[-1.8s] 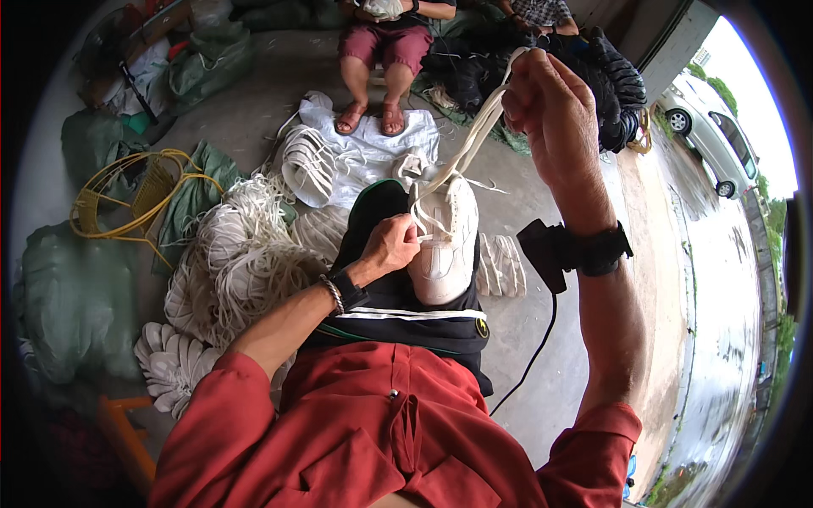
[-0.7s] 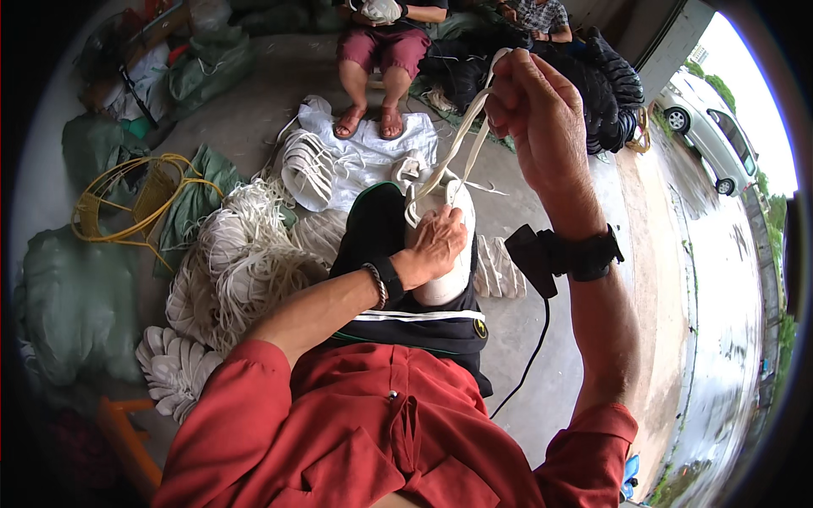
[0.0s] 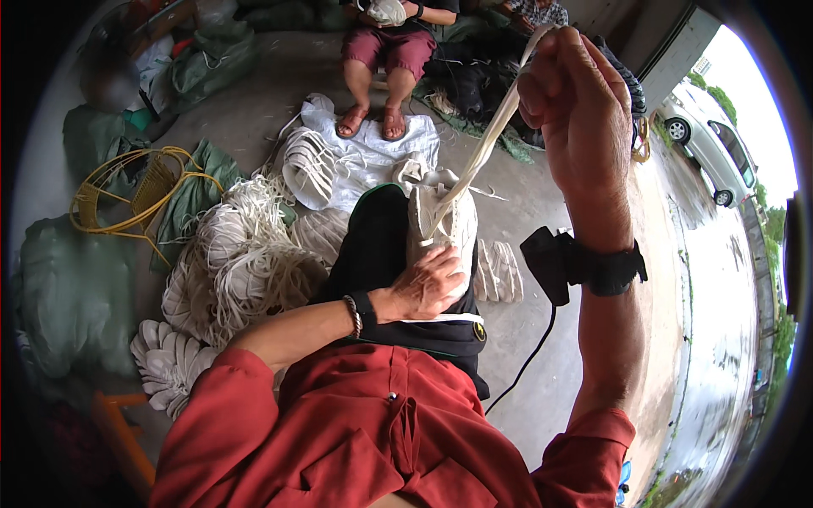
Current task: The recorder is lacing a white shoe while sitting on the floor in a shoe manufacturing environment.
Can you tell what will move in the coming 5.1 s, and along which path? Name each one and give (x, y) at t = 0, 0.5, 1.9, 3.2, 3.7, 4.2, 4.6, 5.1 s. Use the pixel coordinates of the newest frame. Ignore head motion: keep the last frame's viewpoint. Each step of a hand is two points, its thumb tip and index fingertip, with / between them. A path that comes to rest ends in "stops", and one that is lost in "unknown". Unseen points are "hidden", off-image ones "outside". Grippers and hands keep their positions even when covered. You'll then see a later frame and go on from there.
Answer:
white shoelace: (483, 152) (490, 146) (365, 183) (432, 242) (443, 244) (454, 247) (448, 246) (441, 246)
left hand: (454, 299)/(466, 276) (447, 309)/(462, 287) (258, 102)/(267, 112) (129, 274)/(129, 276) (254, 245)/(254, 248) (413, 238)/(411, 241) stops

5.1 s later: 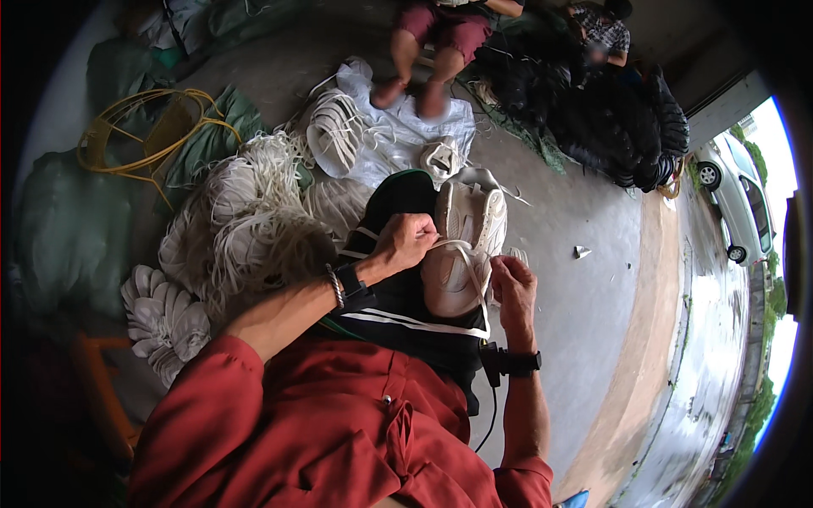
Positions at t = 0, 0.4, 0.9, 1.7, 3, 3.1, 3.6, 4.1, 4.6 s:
white shoelace: (464, 250) (464, 250) (462, 249) (460, 248) (468, 260) (456, 253) (469, 261) (470, 261) (396, 218)
left hand: (434, 233)/(429, 235) (435, 232)/(431, 234) (439, 235)/(435, 237) (437, 234)/(448, 224) (483, 249)/(474, 254) (502, 317)/(495, 315) (468, 236)/(469, 242) (470, 233)/(467, 232) (326, 171)/(329, 175)
right hand: (497, 260)/(493, 262) (492, 250)/(489, 255) (484, 247)/(487, 250) (475, 220)/(475, 214) (491, 239)/(485, 229) (482, 237)/(476, 226) (498, 251)/(486, 234) (491, 248)/(487, 236) (448, 233)/(443, 221)

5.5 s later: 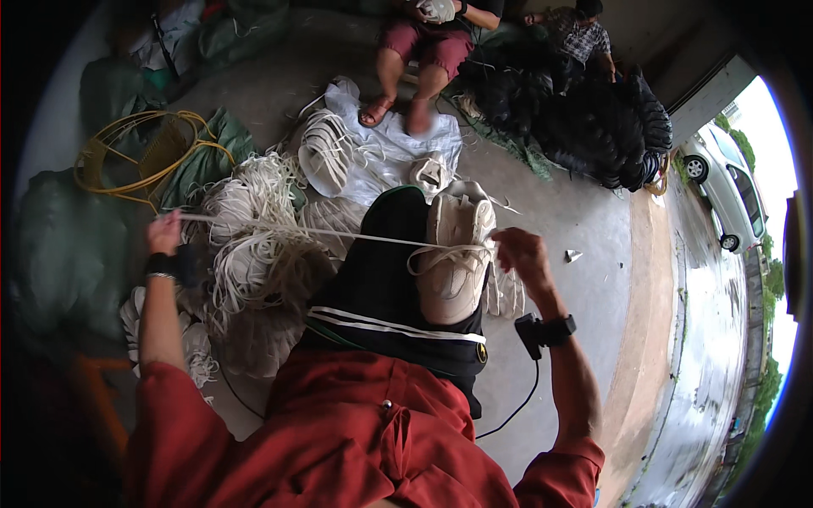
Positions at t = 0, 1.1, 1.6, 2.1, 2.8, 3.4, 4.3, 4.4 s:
white shoelace: (394, 241) (457, 245) (480, 247) (455, 250) (457, 249) (443, 245) (480, 257) (481, 259)
left hand: (171, 215)/(175, 217) (417, 246)/(412, 243) (429, 243)/(430, 238) (442, 242)/(439, 237) (438, 238)/(435, 235) (401, 234)/(393, 234) (429, 235)/(429, 243) (428, 241)/(428, 249)
right hand: (503, 239)/(495, 239) (504, 239)/(512, 241) (567, 251)/(571, 259) (473, 260)/(467, 253) (491, 248)/(486, 234) (483, 249)/(485, 246) (675, 338)/(674, 344) (663, 363)/(661, 362)

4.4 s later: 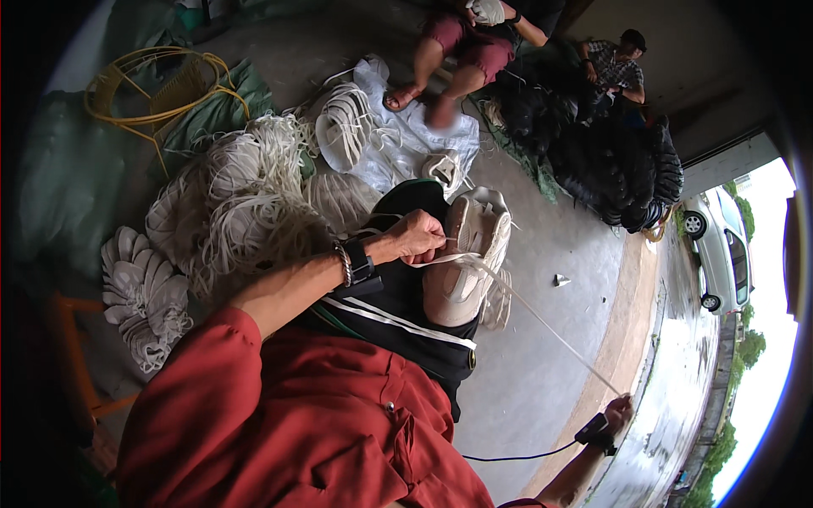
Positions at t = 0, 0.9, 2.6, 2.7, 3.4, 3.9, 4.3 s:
white shoelace: (483, 267) (473, 266) (471, 271) (472, 270) (476, 272) (473, 269) (452, 246)
left hand: (442, 240)/(440, 248) (447, 234)/(439, 236) (479, 247)/(485, 248) (480, 248)/(487, 248) (475, 252)/(490, 249) (485, 234)/(482, 236) (423, 210)/(424, 207)
right hand: (630, 400)/(628, 399) (556, 317)/(553, 321) (498, 258)/(499, 262) (497, 259)/(498, 263) (500, 260)/(498, 260) (495, 253)/(492, 242) (497, 255)/(499, 253)

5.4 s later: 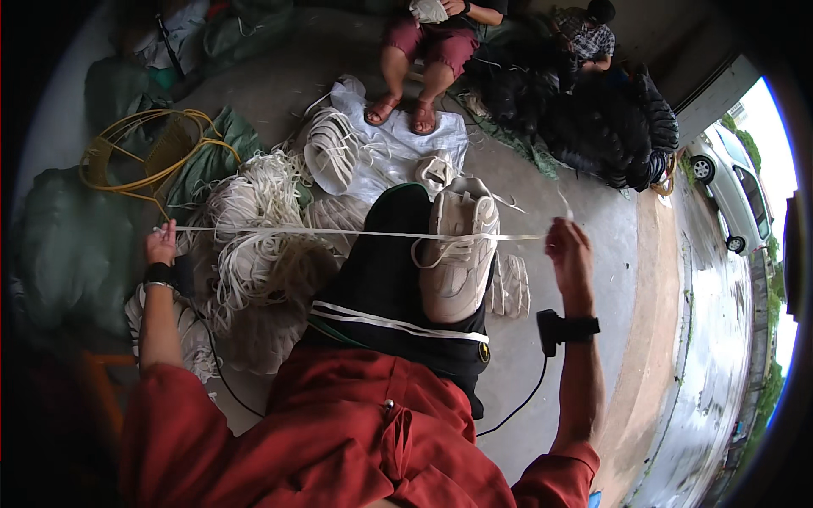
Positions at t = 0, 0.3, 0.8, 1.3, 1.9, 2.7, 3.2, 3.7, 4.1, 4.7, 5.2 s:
white shoelace: (419, 236) (435, 241) (447, 237) (472, 239) (461, 240) (475, 245) (474, 247) (469, 251) (458, 245) (458, 246) (441, 249)
left hand: (174, 216)/(178, 214) (364, 246)/(372, 232) (405, 252)/(402, 248) (428, 231)/(425, 228) (369, 202)/(375, 196) (345, 204)/(347, 203) (435, 232)/(433, 237) (439, 227)/(436, 229) (429, 223)/(427, 223) (431, 225)/(445, 211) (431, 226)/(439, 213)
right hand: (564, 224)/(555, 223) (475, 233)/(477, 235) (494, 233)/(500, 233) (562, 245)/(564, 256) (596, 251)/(595, 258) (663, 363)/(664, 364) (624, 382)/(621, 391) (543, 278)/(535, 281) (487, 241)/(482, 253) (482, 213)/(484, 210) (463, 221)/(458, 208)

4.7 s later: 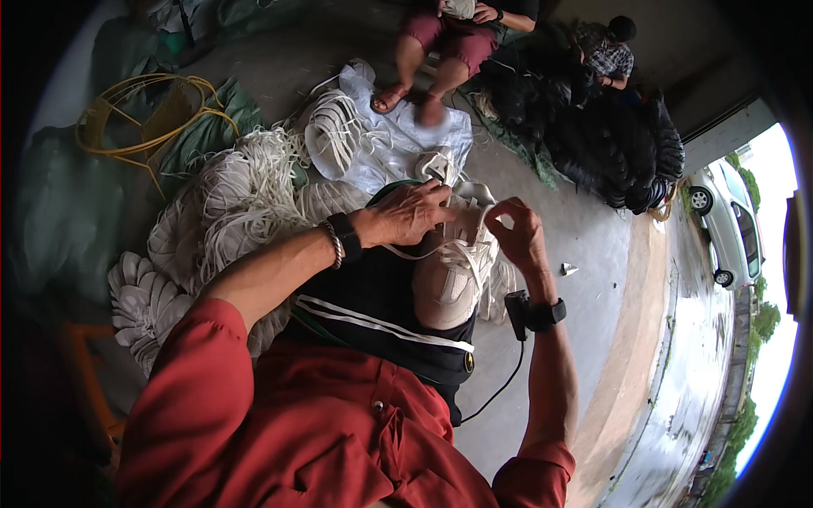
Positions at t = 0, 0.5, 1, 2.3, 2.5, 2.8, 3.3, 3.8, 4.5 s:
white shoelace: (457, 251) (439, 252) (470, 246) (442, 237) (447, 250) (451, 252) (453, 257) (444, 254) (413, 237)
left hand: (431, 226)/(448, 214) (432, 228)/(442, 215) (473, 237)/(472, 238) (411, 212)/(407, 213) (439, 221)/(437, 223) (459, 220)/(454, 219) (445, 230)/(441, 223) (445, 226)/(445, 222) (407, 233)/(394, 238)
right hand: (486, 221)/(488, 218) (465, 227)/(462, 213) (491, 244)/(488, 231) (480, 223)/(476, 217) (461, 227)/(456, 224) (479, 229)/(475, 222) (479, 235)/(474, 219) (474, 237)/(469, 219) (431, 225)/(432, 219)

